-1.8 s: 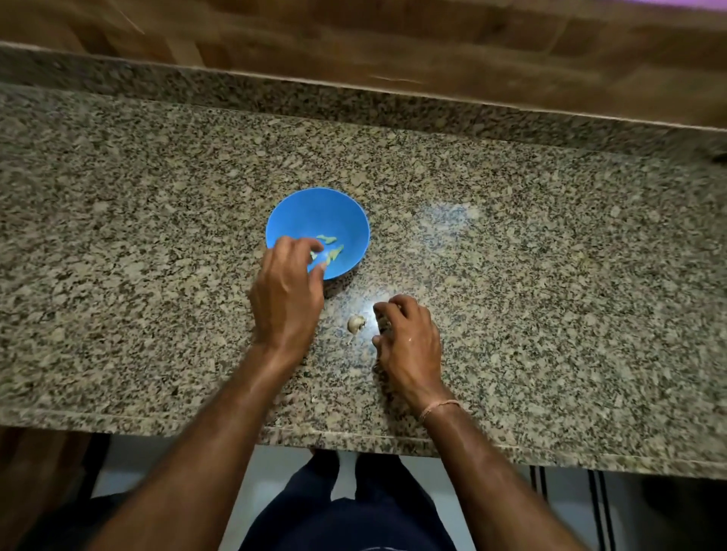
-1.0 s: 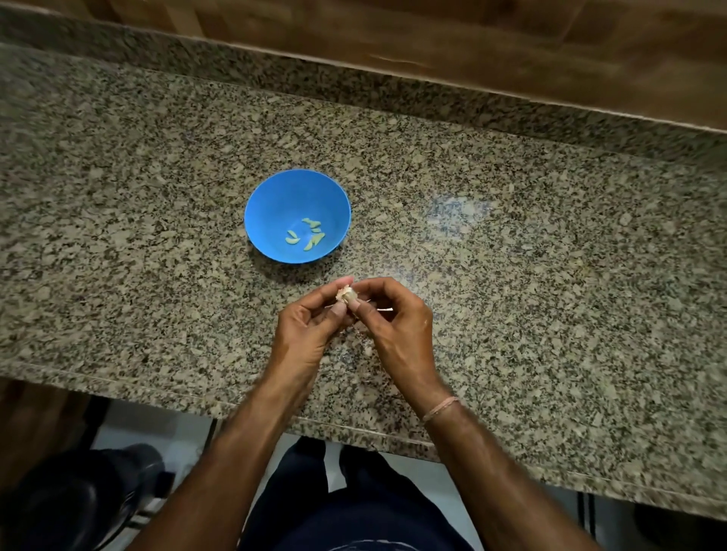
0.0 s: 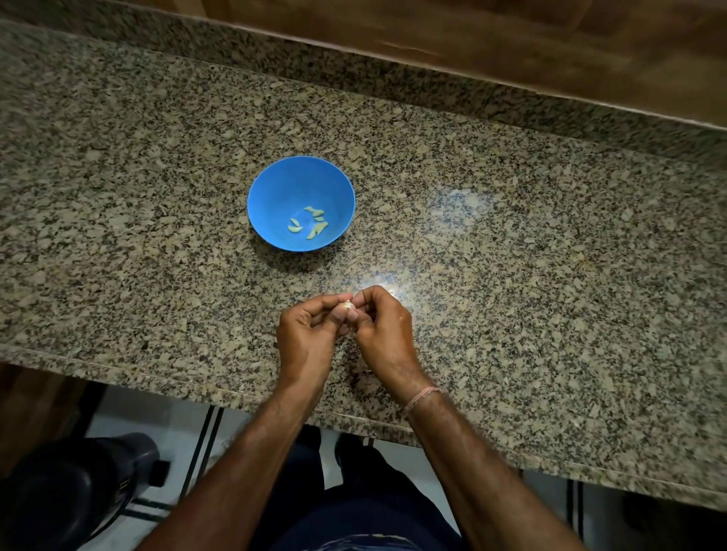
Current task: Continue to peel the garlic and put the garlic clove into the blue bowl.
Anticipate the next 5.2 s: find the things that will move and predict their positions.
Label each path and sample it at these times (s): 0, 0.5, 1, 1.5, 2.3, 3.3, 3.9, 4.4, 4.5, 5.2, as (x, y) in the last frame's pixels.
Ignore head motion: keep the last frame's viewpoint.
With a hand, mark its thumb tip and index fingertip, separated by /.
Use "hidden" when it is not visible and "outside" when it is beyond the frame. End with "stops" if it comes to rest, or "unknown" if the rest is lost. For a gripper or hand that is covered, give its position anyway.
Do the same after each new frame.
small garlic bulb with stem: (349, 304) (352, 308) (330, 296) stops
single garlic clove: hidden hidden hidden hidden (349, 339) (367, 333) (358, 335) stops
left hand: (346, 310)/(347, 296) (347, 307)/(346, 299) (343, 306)/(328, 279) (341, 341)/(330, 332) (346, 330)/(352, 341) (364, 334)/(367, 335) (352, 329)/(362, 338) (339, 314)/(345, 327) (337, 317)/(345, 327) (359, 335)/(357, 338)
right hand: (355, 310)/(354, 308) (357, 307)/(358, 306) (372, 328)/(372, 330) (375, 331)/(368, 337) (350, 345)/(351, 337) (375, 330)/(378, 333) (367, 332)/(367, 328) (361, 341)/(359, 327) (364, 342)/(362, 328) (364, 339)/(367, 331)

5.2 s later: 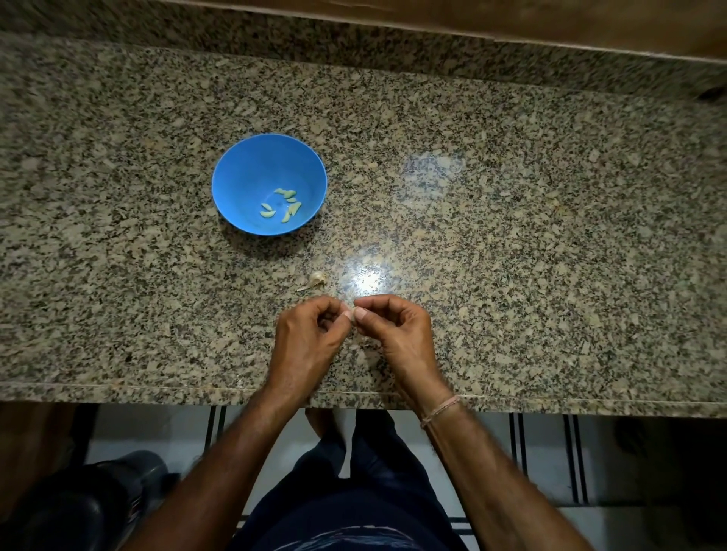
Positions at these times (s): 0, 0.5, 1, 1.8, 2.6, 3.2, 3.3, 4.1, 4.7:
single garlic clove: (352, 312) (350, 314) (353, 317) (355, 306) (347, 313) (342, 313) (342, 310) (357, 299) (358, 296)
left hand: (351, 310)/(350, 314) (349, 315)/(348, 318) (349, 315)/(346, 322) (349, 307)/(352, 306) (345, 310)/(347, 314) (339, 299)/(344, 310) (338, 303)/(342, 306) (353, 296)/(354, 293) (350, 301)/(349, 291)
right hand: (357, 314)/(358, 305) (356, 316)/(357, 307) (358, 317)/(357, 306) (359, 315)/(361, 306) (353, 312)/(354, 320) (344, 310)/(348, 318) (344, 313)/(349, 309) (367, 298)/(365, 302) (362, 302)/(362, 292)

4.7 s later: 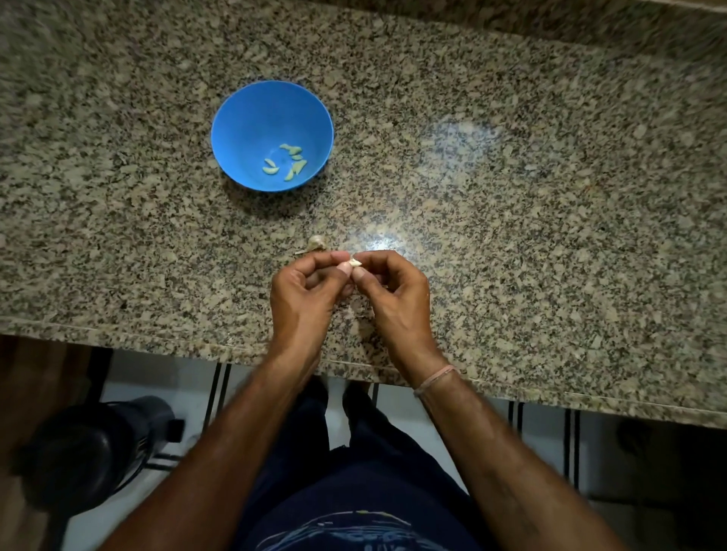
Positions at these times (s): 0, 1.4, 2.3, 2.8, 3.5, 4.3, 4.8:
single garlic clove: (354, 264) (353, 280) (358, 276) (359, 280) (360, 280) (367, 271) (363, 273)
left hand: (346, 268)/(346, 258) (350, 276)/(349, 273) (337, 272)/(338, 279) (352, 276)/(352, 276) (351, 280)/(355, 285) (348, 276)/(347, 288) (359, 268)/(358, 270)
right hand: (358, 270)/(359, 260) (361, 284)/(362, 276) (369, 280)/(365, 274) (368, 280)/(367, 274) (371, 282)/(367, 276) (372, 282)/(370, 271) (373, 280)/(373, 273)

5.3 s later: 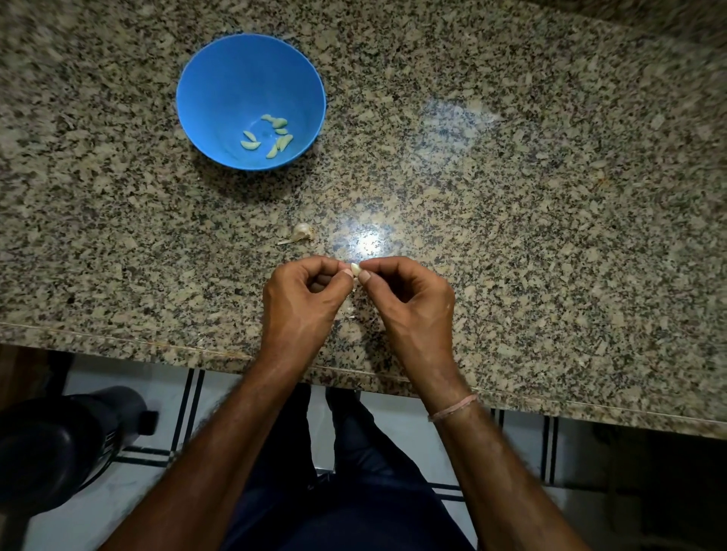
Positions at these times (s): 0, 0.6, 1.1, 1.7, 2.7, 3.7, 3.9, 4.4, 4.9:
single garlic clove: (356, 270) (359, 271) (360, 272) (357, 276) (357, 274) (376, 266) (372, 265) (362, 275) (268, 253)
left hand: (353, 268)/(353, 269) (357, 270)/(358, 269) (349, 262)/(355, 269) (346, 261)/(356, 274) (349, 272)/(351, 276) (346, 269)/(350, 262) (356, 272)/(346, 274) (351, 268)/(346, 275) (309, 292)/(297, 277)
right hand: (367, 276)/(367, 268) (372, 276)/(373, 267) (371, 279)/(368, 271) (365, 284)/(364, 274) (362, 282)/(361, 277) (381, 270)/(382, 266) (378, 271)/(378, 267) (368, 278)/(367, 268) (385, 311)/(392, 274)

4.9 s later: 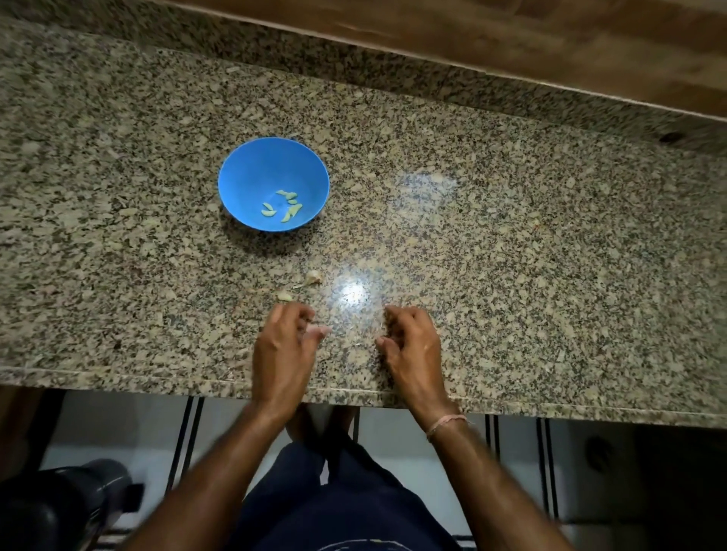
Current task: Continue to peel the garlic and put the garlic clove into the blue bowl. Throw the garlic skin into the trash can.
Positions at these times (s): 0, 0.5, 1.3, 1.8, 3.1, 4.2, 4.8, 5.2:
left hand: (323, 325)/(312, 313) (343, 322)/(339, 301) (303, 315)/(307, 320) (301, 325)/(304, 329) outside outside outside outside
right hand: (385, 337)/(387, 306) (381, 327)/(379, 303) (359, 303)/(350, 284) (334, 316)/(334, 315) outside (14, 538)/(11, 542) outside outside

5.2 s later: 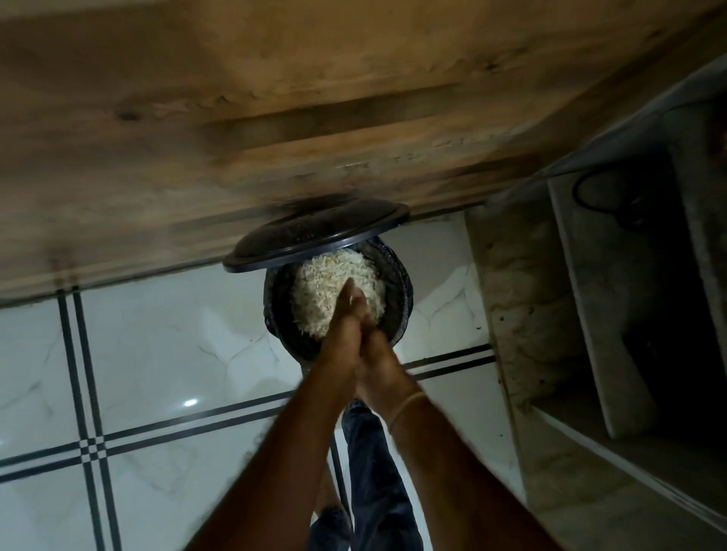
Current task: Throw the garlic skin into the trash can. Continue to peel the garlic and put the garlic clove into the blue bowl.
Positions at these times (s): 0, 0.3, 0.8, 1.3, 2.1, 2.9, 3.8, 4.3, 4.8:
left hand: (346, 294)/(352, 296) (371, 313)/(372, 305) unknown
right hand: (356, 300)/(348, 303) (399, 323)/(384, 322) unknown

